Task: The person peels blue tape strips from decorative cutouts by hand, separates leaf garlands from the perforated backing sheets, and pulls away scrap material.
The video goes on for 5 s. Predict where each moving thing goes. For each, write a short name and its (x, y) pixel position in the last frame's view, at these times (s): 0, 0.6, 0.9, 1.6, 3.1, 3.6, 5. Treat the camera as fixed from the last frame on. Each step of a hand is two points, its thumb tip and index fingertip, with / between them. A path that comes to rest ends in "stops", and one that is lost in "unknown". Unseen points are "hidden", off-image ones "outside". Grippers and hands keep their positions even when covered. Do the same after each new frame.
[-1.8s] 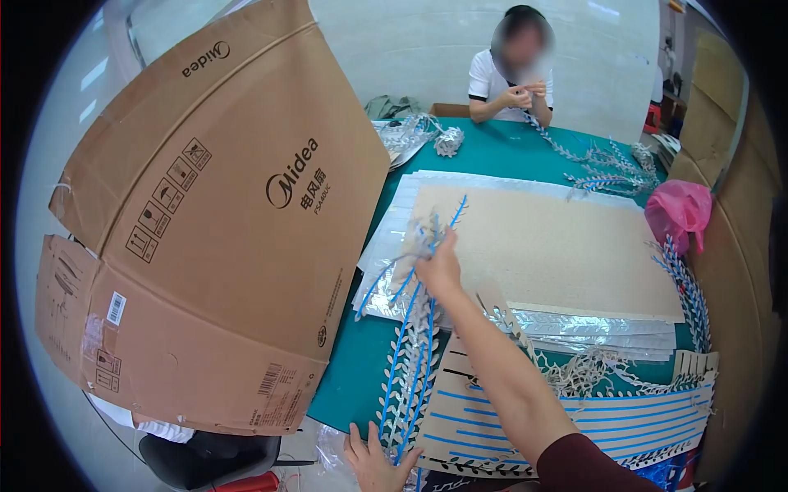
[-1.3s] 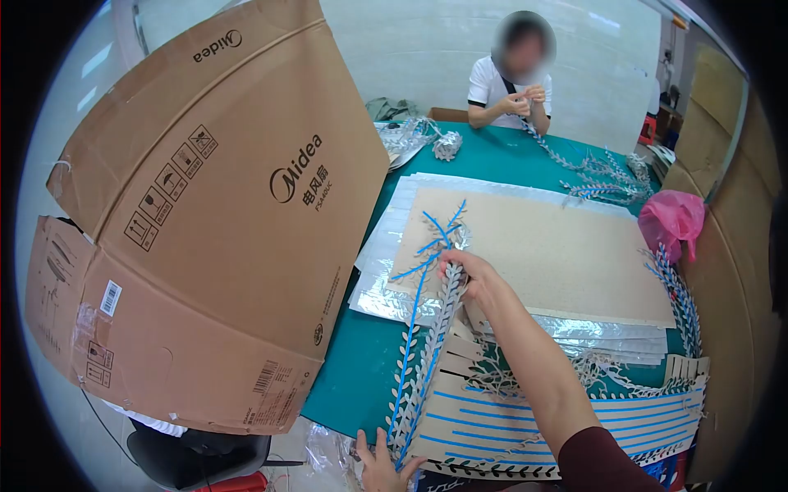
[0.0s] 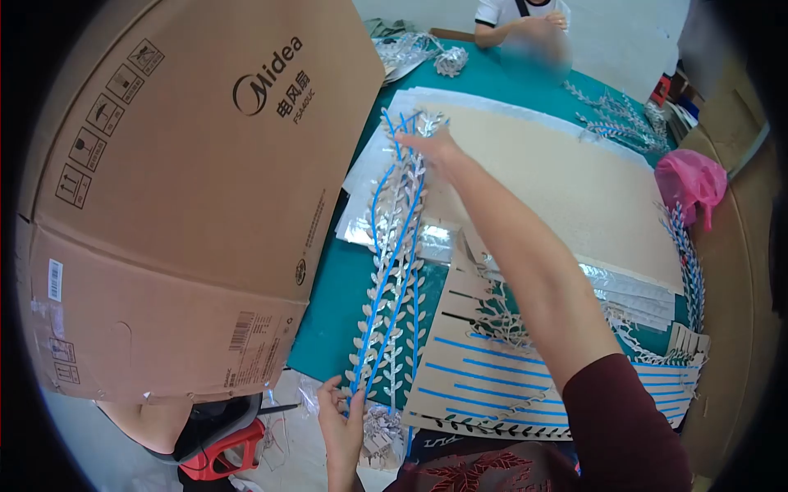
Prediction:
bunch of leaf garlands with blue tape: (394, 264) (394, 280) (389, 279) (383, 280) (384, 265) stops
perforated backing sheet with blue stripes: (554, 381) (554, 381) (554, 381) (554, 381) (554, 381) (573, 383) (578, 384)
tangle of cutout scrap: (511, 322) (511, 322) (511, 322) (511, 322) (511, 322) (539, 324) (572, 310)
left hand: (358, 396)/(341, 383) (352, 400)/(337, 386) (327, 393)/(308, 380) (357, 416)/(355, 424) (410, 400)/(394, 381) (438, 327)/(428, 325) (468, 339)/(460, 332)
right hand: (400, 137)/(421, 134) (408, 358)/(389, 349) (393, 350)/(379, 337) (394, 351)/(388, 350) (522, 364)/(516, 352) (583, 333)/(585, 303) (514, 353)/(510, 338)

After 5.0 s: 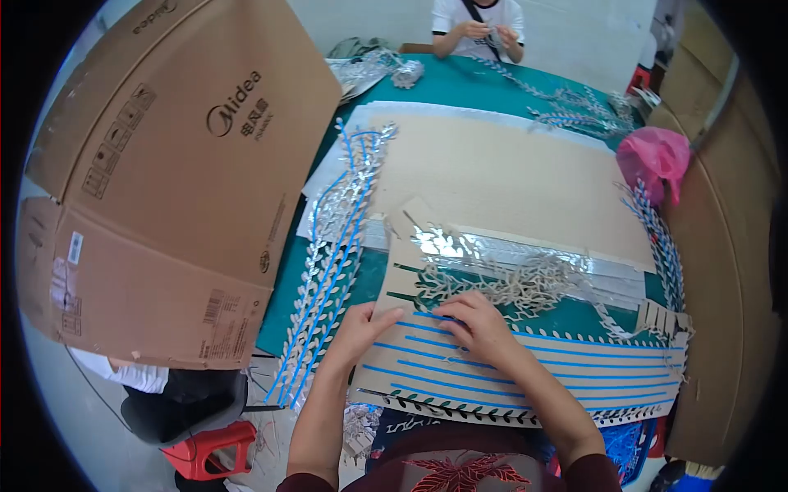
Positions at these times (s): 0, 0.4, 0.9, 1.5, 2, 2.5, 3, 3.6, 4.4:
perforated backing sheet with blue stripes: (529, 364) (534, 361) (537, 359) (550, 366) (587, 375) stops
single leaf garland with blue tape: (536, 336) (537, 335) (598, 332) (634, 355) (653, 420) (617, 429) (591, 430) (593, 429) (587, 436)
left hand: (400, 313)/(398, 310) (398, 311)/(405, 313) (395, 310)/(383, 293) (511, 348)/(509, 308) (566, 371)/(577, 341) (587, 313)/(591, 307) (595, 385)/(582, 372) (579, 359)/(582, 352) (586, 368)/(597, 337)
right hand: (446, 326)/(439, 312) (426, 328)/(424, 314) (625, 315)/(624, 316) (719, 352)/(711, 356) unknown

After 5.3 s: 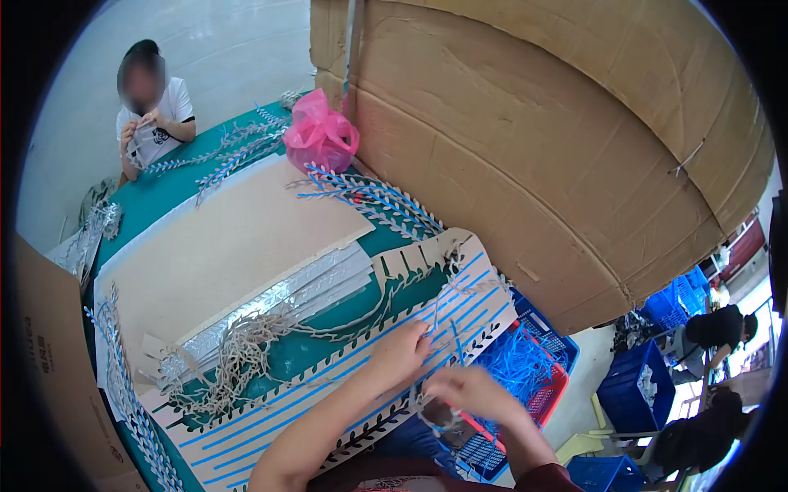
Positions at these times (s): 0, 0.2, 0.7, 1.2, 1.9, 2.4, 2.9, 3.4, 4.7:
perforated backing sheet with blue stripes: (357, 375) (364, 374) (366, 360) (363, 358) (348, 367) (344, 381) stops
single leaf garland with blue tape: (437, 412) (458, 359) (458, 374) (464, 346) (440, 375) (430, 388) (428, 386) (419, 389) (341, 379)
left hand: (431, 343)/(424, 341) (443, 352)/(442, 343) (414, 299)/(407, 298) (441, 291)/(436, 287) (430, 294)/(422, 284) (431, 327)/(439, 332) (430, 329)/(431, 333) (398, 353)/(409, 359) (178, 329)/(181, 308)
right hand: (434, 374)/(441, 374) (453, 302)/(465, 309) (499, 308)/(499, 310) (506, 325)/(507, 330) (469, 362)/(469, 358) (463, 330)/(470, 324) (443, 304)/(448, 297) (472, 253)/(478, 249) (484, 404)/(487, 392)

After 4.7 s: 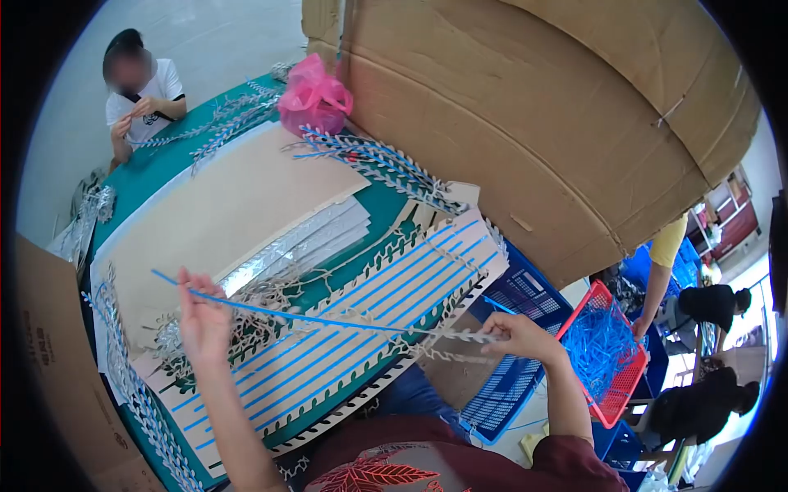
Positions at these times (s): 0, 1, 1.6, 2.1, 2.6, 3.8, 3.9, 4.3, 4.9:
perforated backing sheet with blue stripes: (345, 332) (345, 332) (345, 332) (345, 332) (345, 332) (345, 332) (345, 332) (345, 332) (384, 304)
single leaf garland with blue tape: (345, 323) (230, 383) (313, 309) (505, 147) (627, 273) (575, 292) (550, 257) (458, 178) hidden
right hand: (486, 348)/(488, 337) (395, 294)/(397, 282) unknown

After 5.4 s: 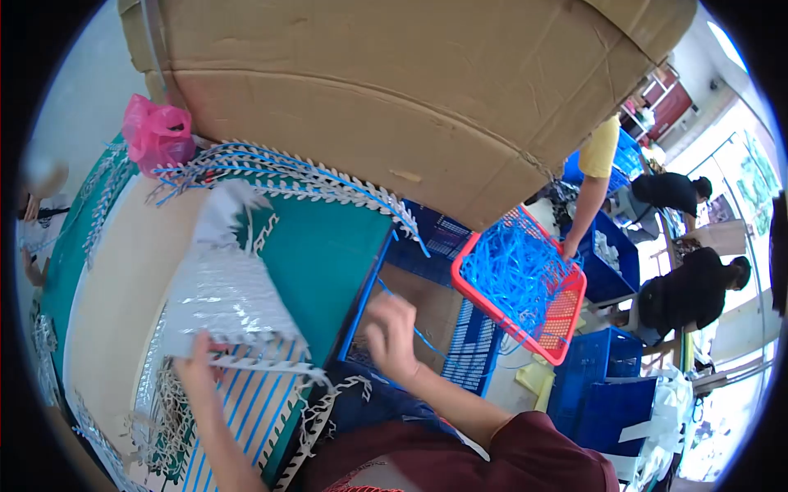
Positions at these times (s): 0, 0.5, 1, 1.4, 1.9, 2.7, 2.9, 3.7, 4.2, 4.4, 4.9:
perforated backing sheet with blue stripes: (252, 375) (243, 388) (247, 394) stops
loose blue tape strip: (419, 332) (409, 335) (326, 424) (314, 411) (281, 437) (348, 398) (354, 392) (338, 422) (455, 375) (494, 316) (359, 362)
left hand: (201, 330)/(204, 332) (172, 352)/(146, 354) (271, 431)/(282, 419) (298, 474)/(315, 483) outside (304, 471)/(324, 468) (319, 474)/(337, 468) (335, 478)/(349, 471) (340, 437)/(339, 417) (342, 416)/(340, 398) (358, 364)/(352, 342)
right hand: (363, 329)/(368, 308) (425, 398)/(426, 397) (311, 465)/(307, 473) (294, 421)/(271, 407) (380, 449)/(376, 442) (498, 389)/(500, 384) (482, 394)/(483, 384) (367, 364)/(346, 371) (486, 341)/(483, 359) (536, 347)/(530, 369) (370, 428)/(383, 418)

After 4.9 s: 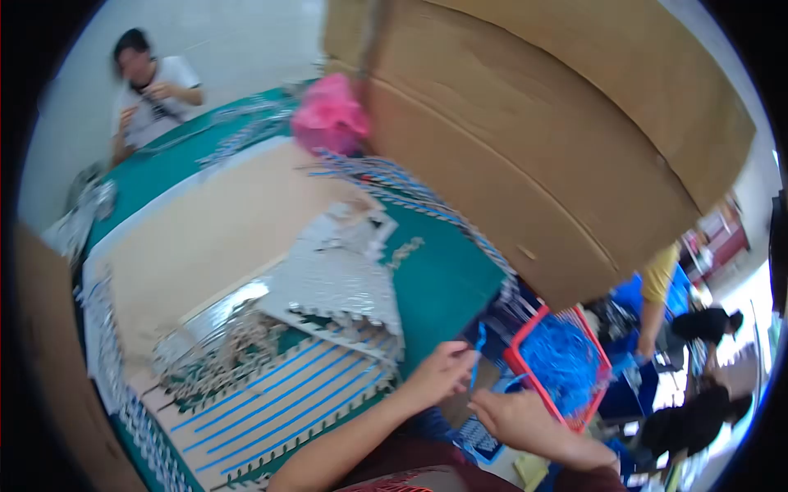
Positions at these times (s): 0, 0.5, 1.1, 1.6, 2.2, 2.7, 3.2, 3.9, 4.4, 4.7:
perforated backing sheet with blue stripes: (308, 375) (308, 375) (308, 375) (308, 375) (308, 375) (308, 375) (308, 375) (359, 346) (353, 354) (349, 357)
loose blue tape strip: (475, 363) (459, 334) (453, 384) (459, 368) hidden hidden hidden hidden hidden hidden
left hand: (478, 362)/(465, 351) (453, 334)/(448, 336) (432, 389)/(436, 389) (453, 365)/(458, 360) (446, 432)/(447, 424) (392, 435)/(397, 426) (327, 401)/(336, 391) (318, 419)/(299, 390) stops
right hand: (472, 412)/(484, 406) (501, 304)/(491, 275) (496, 307)/(484, 275) (516, 405)/(496, 398) (632, 305)/(631, 301) (555, 359)/(557, 352) (423, 333)/(417, 308) (468, 280)/(470, 267) (468, 300)/(472, 276) (500, 299)/(485, 275)

